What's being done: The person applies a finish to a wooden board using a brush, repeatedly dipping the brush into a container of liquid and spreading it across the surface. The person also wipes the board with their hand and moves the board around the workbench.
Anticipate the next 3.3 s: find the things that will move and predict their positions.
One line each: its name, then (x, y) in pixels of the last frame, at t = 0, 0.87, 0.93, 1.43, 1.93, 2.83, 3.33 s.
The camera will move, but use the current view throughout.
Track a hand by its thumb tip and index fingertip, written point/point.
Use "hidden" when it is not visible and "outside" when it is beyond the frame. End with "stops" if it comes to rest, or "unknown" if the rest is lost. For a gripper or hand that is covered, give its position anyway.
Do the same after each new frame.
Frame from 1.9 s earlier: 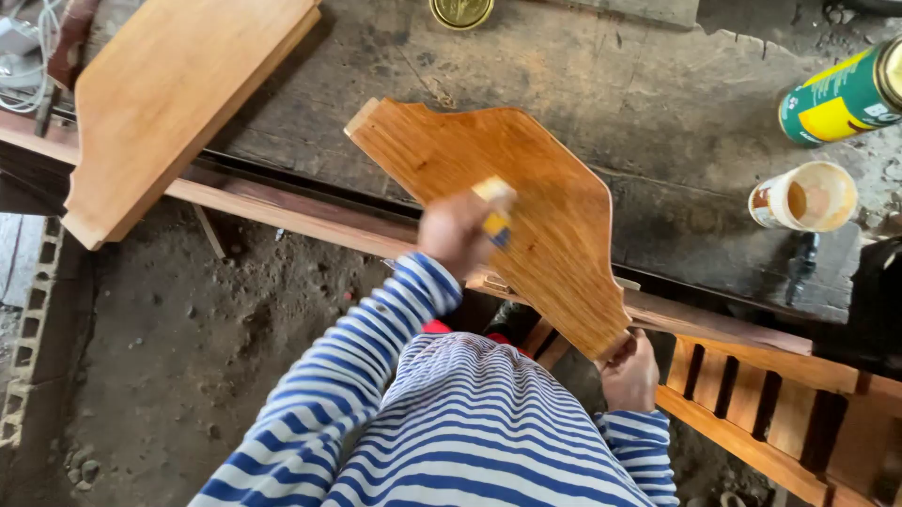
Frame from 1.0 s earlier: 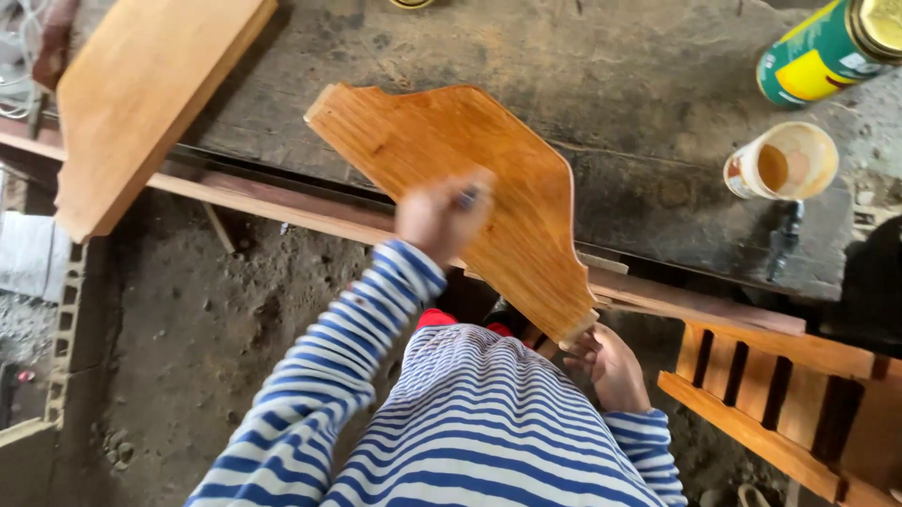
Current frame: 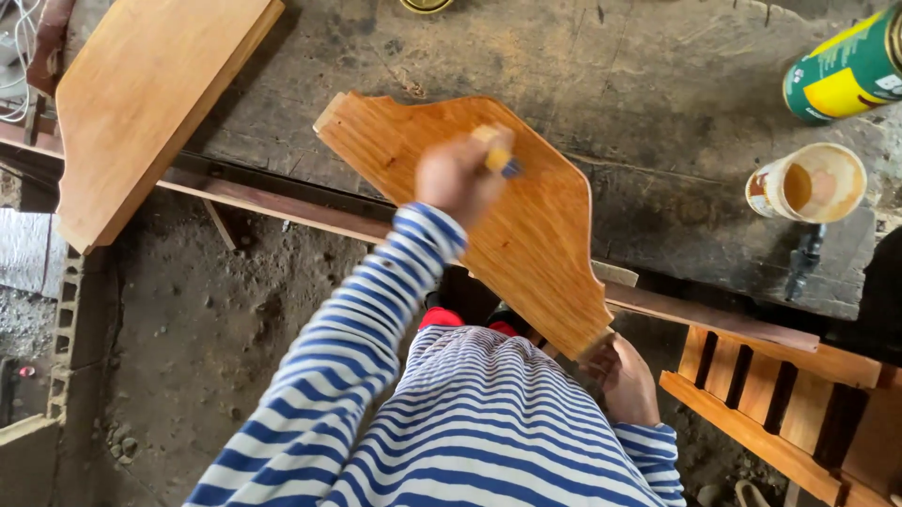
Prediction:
varnished curved wooden board: (486, 204) (487, 202) (491, 203) (486, 202) (486, 202) (461, 191) (460, 188)
paintbrush with yellow and blue handle: (496, 152) (349, 124) (393, 159) (392, 204) (444, 244) (542, 236) (516, 189)
left hand: (504, 150)/(508, 139) (359, 119)/(361, 111) (398, 159)/(402, 144) (408, 204)/(410, 186) (457, 251)/(463, 222) (562, 241)/(551, 223) (534, 201)/(534, 183)
right hand: (619, 335)/(589, 331) (615, 328)/(591, 324) (622, 326)/(597, 323) (625, 318)/(602, 307) (625, 318)/(604, 316) (617, 321)/(607, 319) (616, 321)/(608, 322)

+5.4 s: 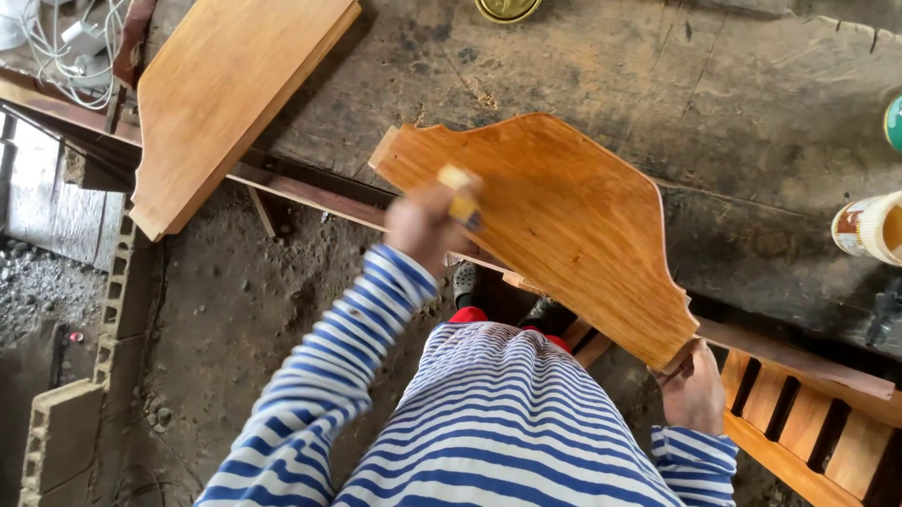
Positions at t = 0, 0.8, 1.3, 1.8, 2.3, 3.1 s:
varnished curved wooden board: (550, 223) (523, 205) (521, 198) (530, 201) (523, 208) (540, 216)
paintbrush with yellow and blue handle: (461, 200) (474, 239) (663, 357) (636, 322) (536, 183) (628, 214)
left hand: (459, 203)/(466, 181) (490, 240)/(495, 226) (688, 372)/(691, 352) (653, 328)/(661, 310) (547, 177)/(546, 171) (645, 223)/(649, 206)
right hand: (664, 344)/(670, 329) (683, 337)/(669, 334) (682, 340)/(672, 340) (685, 340)/(674, 345) (680, 343)/(668, 344) (690, 341)/(673, 321)

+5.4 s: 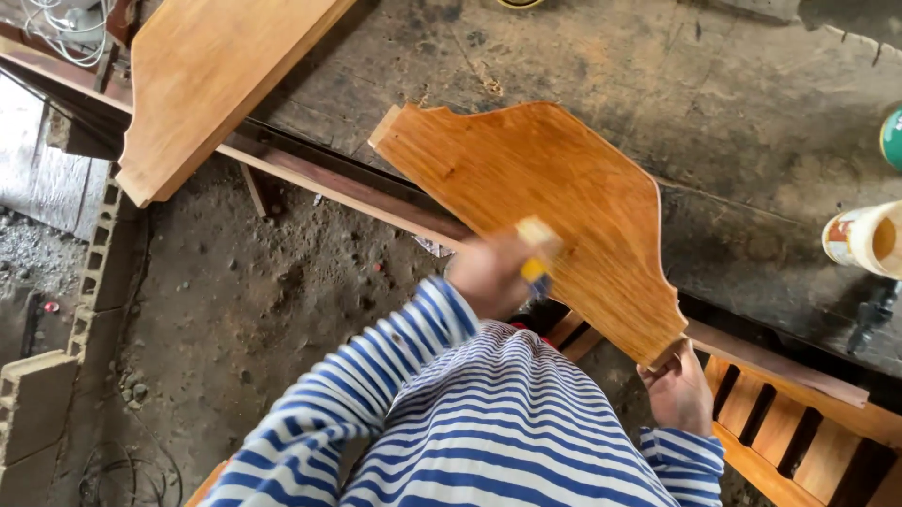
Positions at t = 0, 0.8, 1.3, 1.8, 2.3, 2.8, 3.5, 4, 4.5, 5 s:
varnished curved wooden board: (547, 208) (551, 208) (528, 196) (539, 204) (540, 216) (529, 233) (509, 223) (512, 220) (512, 217) (530, 207)
paintbrush with yellow and blue handle: (536, 259) (473, 158) (656, 318) (393, 205) (342, 190) (327, 164) (352, 56) (352, 64) (353, 65) (371, 62)
left hand: (541, 269)/(554, 243) (470, 159)/(479, 139) (675, 341)/(645, 330) (410, 200)/(399, 182) (343, 182)/(351, 182) (321, 152)/(336, 151) (348, 42)/(361, 52) (342, 45)/(353, 58) (344, 48)/(365, 57) (361, 47)/(380, 51)
right hand: (687, 340)/(665, 331) (680, 338)/(668, 330) (680, 327)/(663, 331) (689, 304)/(676, 310) (677, 322)/(678, 354) (634, 368)/(623, 364) (635, 389)/(616, 378) (628, 372)/(614, 359) (624, 362)/(619, 345) (668, 365)/(656, 347)

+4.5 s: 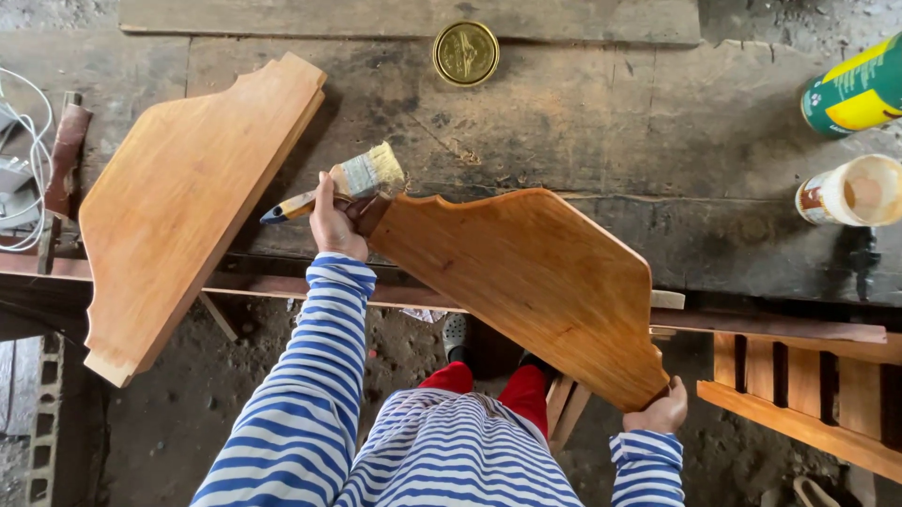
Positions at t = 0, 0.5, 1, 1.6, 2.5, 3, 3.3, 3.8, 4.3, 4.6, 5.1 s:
varnished curved wooden board: (528, 279) (544, 266) (564, 222) (562, 232) (581, 280) (570, 305) (564, 317) (580, 294) (577, 257) (565, 250) (551, 247)
paintbrush with yellow and blue handle: (335, 184) (350, 176) (353, 156) (350, 156) (526, 138) (537, 240) (505, 284) (471, 261) (450, 258) (456, 265) (464, 293)
left hand: (324, 173)/(344, 174) (338, 166)/(355, 164) (339, 149)/(359, 139) (334, 149)/(351, 144) (545, 128)/(536, 105) (560, 234)/(548, 201) (518, 276)/(499, 246) (462, 259)/(454, 238) (439, 259)/(432, 240) (447, 272)/(435, 256) (457, 303)/(447, 286)
right hand: (678, 382)/(663, 366) (722, 372)/(703, 358) (767, 324)/(744, 327) (766, 316)/(745, 307) (742, 342)/(738, 356) (739, 353)/(724, 369) (727, 347)/(719, 336) (739, 352)/(757, 347) (777, 284)/(787, 269) (753, 274)/(771, 253) (739, 254)/(749, 236)

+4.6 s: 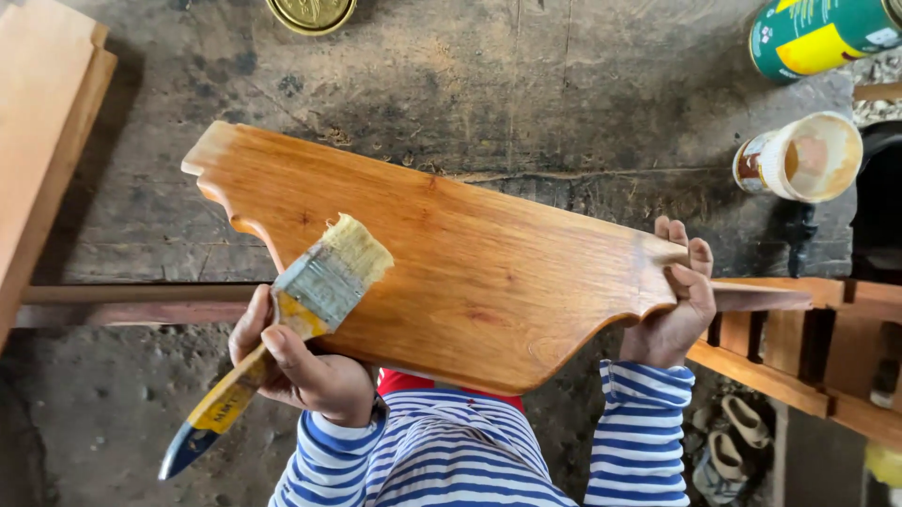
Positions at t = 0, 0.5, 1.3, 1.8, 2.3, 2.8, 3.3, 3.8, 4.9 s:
varnished curved wooden board: (448, 270) (441, 256) (443, 236) (429, 224) (429, 224) (429, 224) (429, 224) (439, 215) (467, 226)
paintbrush with yellow and blue handle: (286, 321) (328, 331) (293, 312) (198, 366) (134, 348) (91, 337) (55, 374) (227, 273) (437, 262)
left hand: (266, 339)/(257, 311) (313, 351)/(308, 322) (267, 321)/(280, 295) (160, 379)/(179, 358) (91, 359)/(115, 326) (47, 341)/(77, 316) (24, 377)/(50, 347) (198, 258)/(228, 246) (465, 242)/(449, 224)
right hand: (674, 275)/(696, 248) (660, 250)/(673, 228) (650, 229)/(649, 207) (499, 255)/(530, 204) (315, 248)/(325, 180) (436, 217)/(472, 166) (223, 216)/(224, 147) (557, 238)/(604, 196) (652, 246)/(673, 205)

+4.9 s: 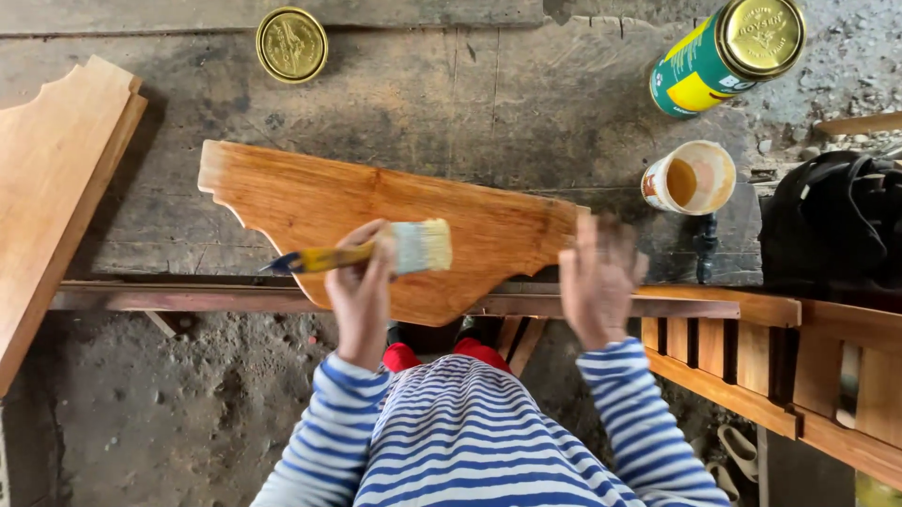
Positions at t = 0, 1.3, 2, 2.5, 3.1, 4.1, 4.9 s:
paintbrush with yellow and blue handle: (366, 253) (506, 206) (534, 207) (377, 230) (330, 273) (456, 288) (352, 281)
left hand: (387, 238)/(378, 224) (526, 208)/(526, 188) (562, 214)/(537, 212) (396, 221)/(389, 212) (351, 266)/(345, 259) (474, 282)/(467, 275) (362, 276)/(361, 262)
right hand: (564, 251)/(581, 217) (589, 285)/(591, 261) (571, 276)/(566, 252) (577, 249)/(564, 238) (558, 210)/(546, 200) (555, 215)/(545, 205) (549, 221)/(543, 200)

